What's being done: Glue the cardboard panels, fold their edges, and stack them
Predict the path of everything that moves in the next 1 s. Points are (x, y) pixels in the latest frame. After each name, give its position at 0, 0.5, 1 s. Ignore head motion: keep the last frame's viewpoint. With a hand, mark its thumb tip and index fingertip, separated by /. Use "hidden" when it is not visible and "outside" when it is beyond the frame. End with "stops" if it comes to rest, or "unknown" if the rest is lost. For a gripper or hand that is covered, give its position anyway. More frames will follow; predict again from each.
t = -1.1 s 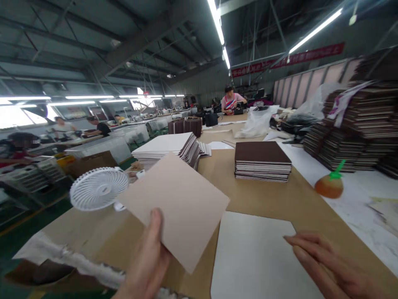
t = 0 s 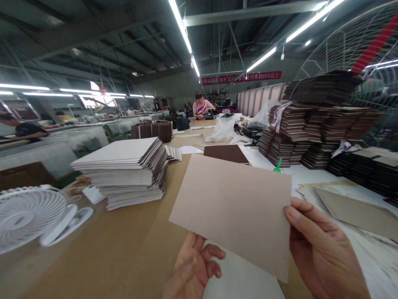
beige cardboard sheet: (233, 208) (232, 199) (225, 205)
left hand: (194, 256)/(202, 234) (185, 197)/(185, 188) (191, 199)/(192, 194)
right hand: (286, 208)/(286, 202) (271, 189)/(272, 183) (256, 191)/(256, 183)

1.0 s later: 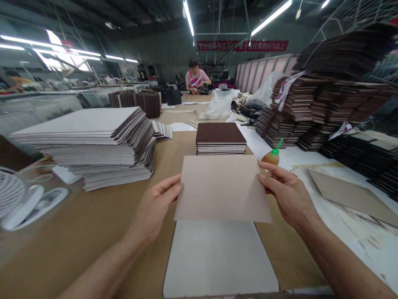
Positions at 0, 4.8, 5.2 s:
beige cardboard sheet: (221, 187) (216, 232) (215, 230)
left hand: (183, 182)/(184, 174) (182, 218)/(182, 220) (183, 218)/(179, 222)
right hand: (258, 173)/(258, 164) (245, 214)/(243, 206) (243, 212)/(241, 206)

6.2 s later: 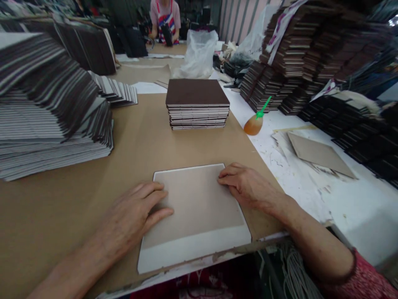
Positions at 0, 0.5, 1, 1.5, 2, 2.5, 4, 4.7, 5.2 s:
beige cardboard sheet: (194, 200) (185, 204) (193, 205) (194, 202) (188, 199) stops
amber glue bottle with green nozzle: (254, 125) (254, 125) (254, 125) (254, 125) (256, 123) (249, 119) (174, 156) (172, 153) (200, 149)
left hand: (169, 211)/(166, 196) (170, 208)/(173, 188) (169, 210)/(174, 188) (197, 214)/(200, 190) unknown
right hand: (229, 183)/(221, 189) (209, 202)/(212, 193) (201, 215)/(195, 195) (214, 216)/(204, 191) (252, 124)/(259, 122) (246, 123)/(250, 115) (166, 160)/(168, 152) (166, 157)/(168, 148) (194, 151)/(195, 143)

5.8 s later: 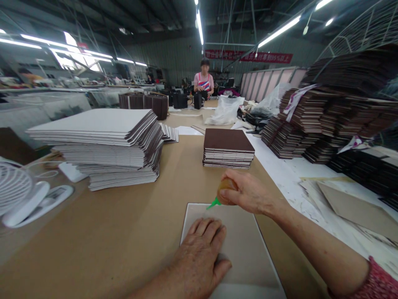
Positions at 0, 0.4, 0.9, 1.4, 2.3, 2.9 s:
amber glue bottle with green nozzle: (226, 190) (209, 189) (226, 189) (255, 192) (258, 196) (228, 197)
right hand: (223, 192)/(224, 185) (206, 192)/(208, 184) (224, 190)/(226, 185) (253, 191)/(252, 187) (255, 193)/(254, 190) (227, 192)/(227, 186)

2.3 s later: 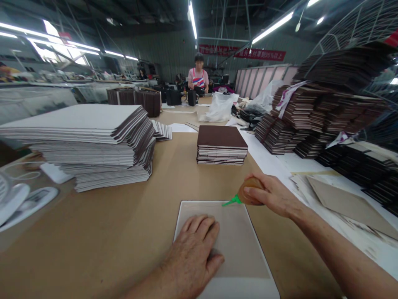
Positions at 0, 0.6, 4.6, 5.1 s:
amber glue bottle with green nozzle: (251, 191) (221, 193) (262, 168) (262, 168)
right hand: (247, 188)/(247, 186) (220, 188)/(220, 183) (322, 219)/(325, 223) (349, 210)/(343, 214)

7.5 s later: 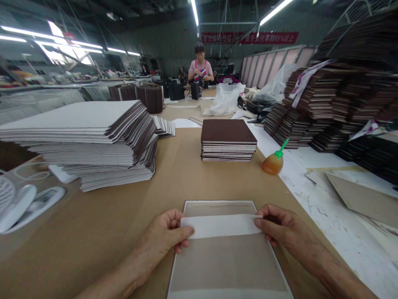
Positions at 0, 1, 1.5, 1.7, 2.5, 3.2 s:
white paper strip: (221, 225) (220, 210) (218, 210) stops
left hand: (196, 226)/(188, 227) (192, 207)/(186, 200) (190, 207)/(184, 201) (190, 206)/(184, 201) (195, 206)/(184, 200) (194, 206)/(183, 198)
right hand: (254, 218)/(258, 223) (246, 206)/(251, 201) (246, 208)/(252, 204) (246, 209)/(252, 204) (247, 204)/(250, 200) (248, 207)/(253, 204)

